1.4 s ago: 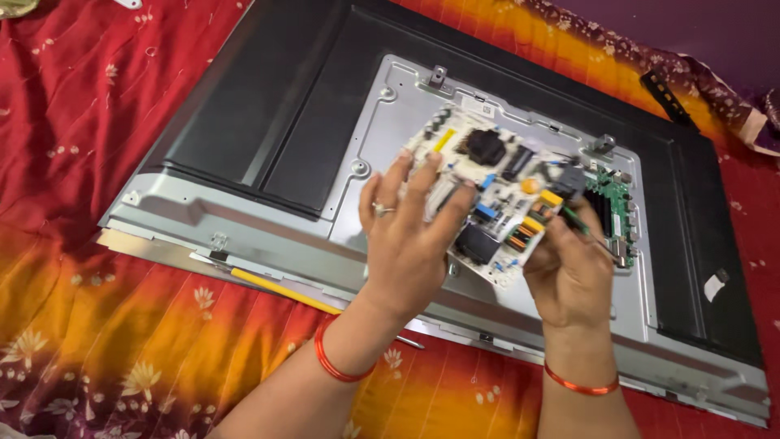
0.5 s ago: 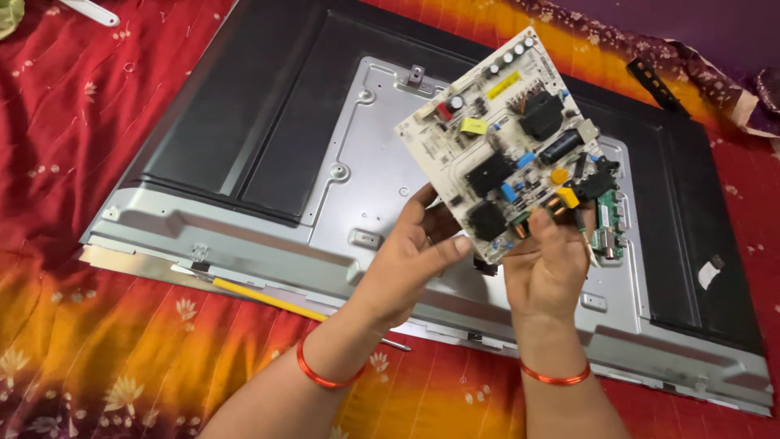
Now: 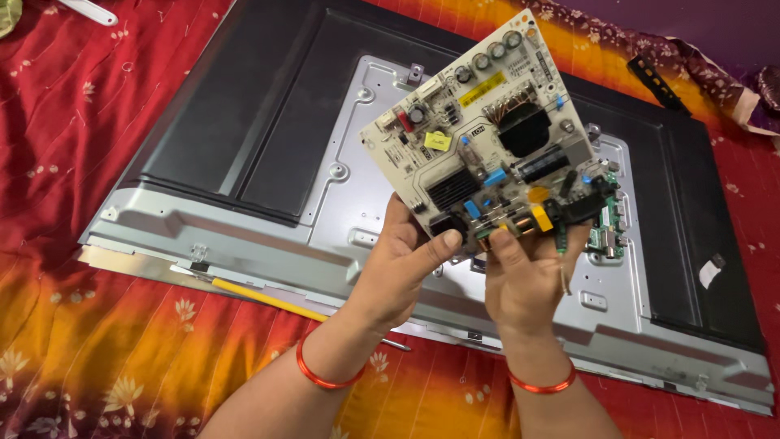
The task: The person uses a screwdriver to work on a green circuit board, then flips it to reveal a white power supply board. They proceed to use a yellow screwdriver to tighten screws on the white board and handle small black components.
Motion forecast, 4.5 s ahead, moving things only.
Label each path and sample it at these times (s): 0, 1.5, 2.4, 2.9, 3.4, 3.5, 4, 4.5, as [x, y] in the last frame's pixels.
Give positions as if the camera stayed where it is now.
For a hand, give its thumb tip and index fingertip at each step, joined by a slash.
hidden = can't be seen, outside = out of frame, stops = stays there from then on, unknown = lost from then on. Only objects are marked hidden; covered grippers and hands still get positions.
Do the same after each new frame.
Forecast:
white power supply board: [481, 140] [433, 167] [512, 143] [399, 147] stops
small green screwdriver: [562, 244] [517, 200] [554, 195] [509, 186] [469, 177] [470, 178] [478, 200] [445, 203]
left hand: [453, 237]/[436, 182] [403, 189]/[417, 171] [355, 155]/[357, 145] [326, 137]/[325, 133] [326, 138]/[327, 129] [327, 139]/[327, 130] [336, 145]/[321, 131] [345, 145]/[327, 131]
right hand: [498, 234]/[569, 185] [539, 185]/[504, 189] [561, 177]/[546, 162] [452, 162]/[445, 162] [447, 165]/[444, 158] [447, 168]/[449, 160] [450, 201]/[457, 189] [429, 202]/[443, 180]

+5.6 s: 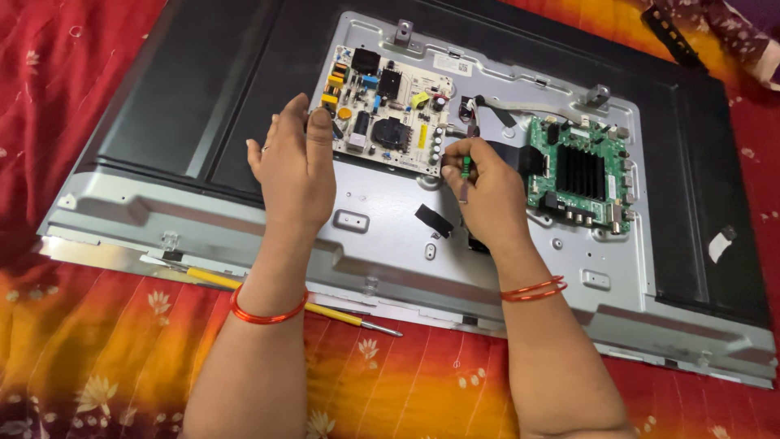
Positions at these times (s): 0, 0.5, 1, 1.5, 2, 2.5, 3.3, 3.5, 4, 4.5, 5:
left hand: [320, 113]/[302, 100] [316, 114]/[300, 101] [327, 115]/[302, 99] [327, 119]/[305, 101] [326, 121]/[308, 102] [325, 120]/[309, 104] [338, 124]/[314, 103] [338, 127]/[313, 108] [382, 156]/[359, 120] [395, 193]/[414, 178] [368, 164]/[360, 126]

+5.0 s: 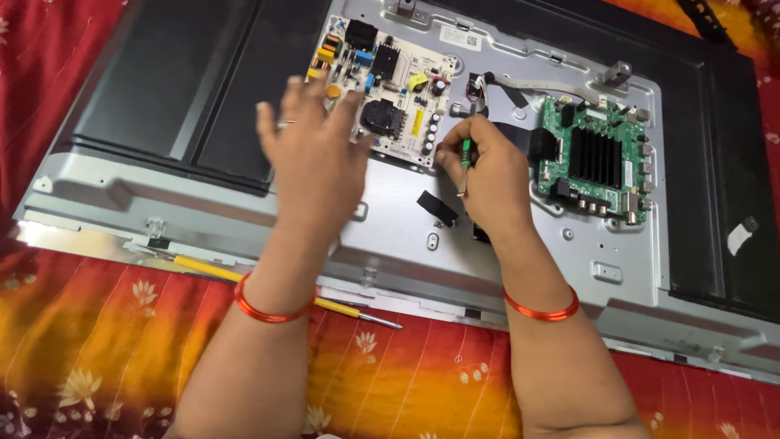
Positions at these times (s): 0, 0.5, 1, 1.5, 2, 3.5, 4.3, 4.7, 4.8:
left hand: [369, 145]/[361, 103] [362, 152]/[327, 97] [365, 147]/[330, 101] [369, 150]/[337, 104] [368, 149]/[336, 104] [364, 148]/[341, 112] stops
right hand: [439, 156]/[452, 146] [443, 153]/[450, 144] [442, 153]/[456, 142] [440, 158]/[454, 147] [441, 159]/[456, 147] [455, 150]/[464, 140] stops

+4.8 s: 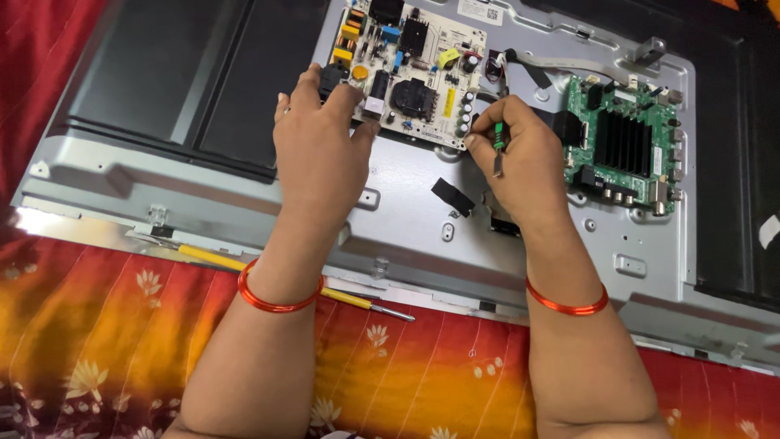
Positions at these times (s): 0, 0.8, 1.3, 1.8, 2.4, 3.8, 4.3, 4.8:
small green screwdriver: [498, 135] [425, 172] [393, 195] [404, 215] [419, 242] stops
long yellow screwdriver: [236, 265] [236, 265] [236, 265] [236, 265] [256, 285] outside [741, 182] [731, 177]
left hand: [372, 126]/[356, 93] [371, 104]/[365, 83] [341, 93]/[345, 79] [443, 182]/[438, 162] [403, 188]/[394, 165] [511, 121]/[510, 29] [467, 209]/[486, 195] [463, 203]/[482, 193]
right hand: [470, 139]/[482, 131] [440, 205]/[410, 180] [421, 199]/[394, 175] [565, 207]/[574, 176] [347, 309]/[347, 306] [670, 311]/[641, 256] [570, 197]/[584, 186] [553, 195]/[566, 186]

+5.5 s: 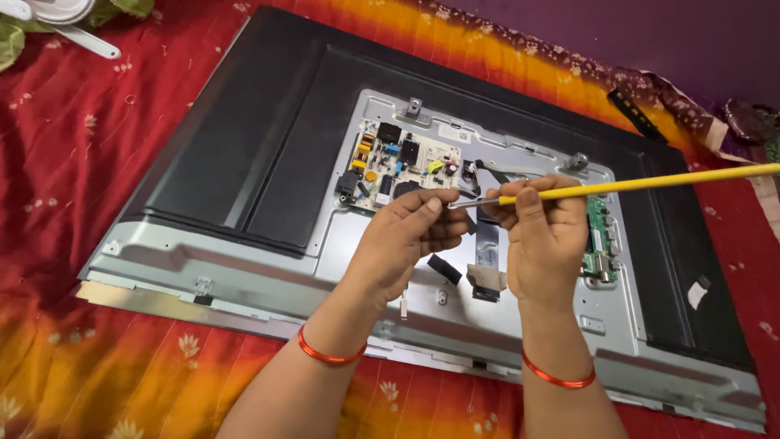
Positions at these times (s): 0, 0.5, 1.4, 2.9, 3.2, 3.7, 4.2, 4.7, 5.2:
long yellow screwdriver: [628, 185] [621, 198] [618, 219] [609, 233] [607, 230] [608, 232] [606, 241] [605, 235] [586, 161]
left hand: [435, 200]/[455, 198] [440, 203]/[447, 198] [438, 202]/[437, 196] [438, 203]/[448, 194] [445, 209]/[455, 202] [437, 203]/[449, 197] [441, 209]/[448, 202] [453, 214]/[460, 200] [427, 216]/[433, 212]
right hand: [529, 191]/[535, 186] [525, 199]/[531, 191] [533, 207]/[545, 201] [535, 216]/[550, 215] [534, 214]/[548, 214] [539, 221]/[551, 215] [534, 228]/[553, 223] [529, 220]/[547, 218] [478, 194]/[501, 196]

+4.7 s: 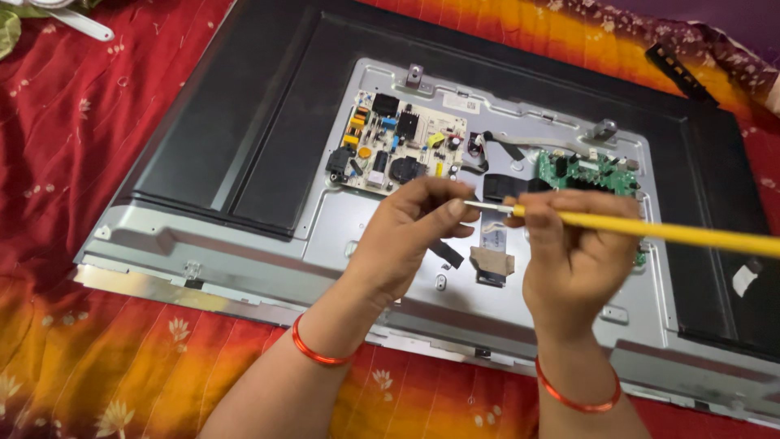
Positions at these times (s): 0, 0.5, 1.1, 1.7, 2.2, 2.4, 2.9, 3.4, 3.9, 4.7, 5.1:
long yellow screwdriver: [628, 227] [613, 137] [562, 120] [549, 114] [570, 114] [567, 117] [565, 115] [564, 129] [600, 133] [639, 145] [630, 162]
left hand: [456, 203]/[464, 187] [432, 205]/[438, 201] [423, 212]/[436, 209] [444, 206]/[448, 184] [465, 199]/[463, 162] [466, 200]/[465, 178] [466, 197]/[467, 189] [445, 204]/[450, 195] [450, 224]/[458, 198] [452, 200]/[452, 190] [442, 202]/[435, 191]
right hand: [539, 209]/[562, 206] [485, 180]/[511, 182] [463, 171]/[492, 171] [458, 171]/[490, 174] [467, 167]/[482, 155] [493, 166]/[494, 148] [487, 156]/[507, 150] [498, 158]/[516, 154] [537, 145]/[549, 149] [618, 137]/[611, 142] [631, 154]/[623, 155]

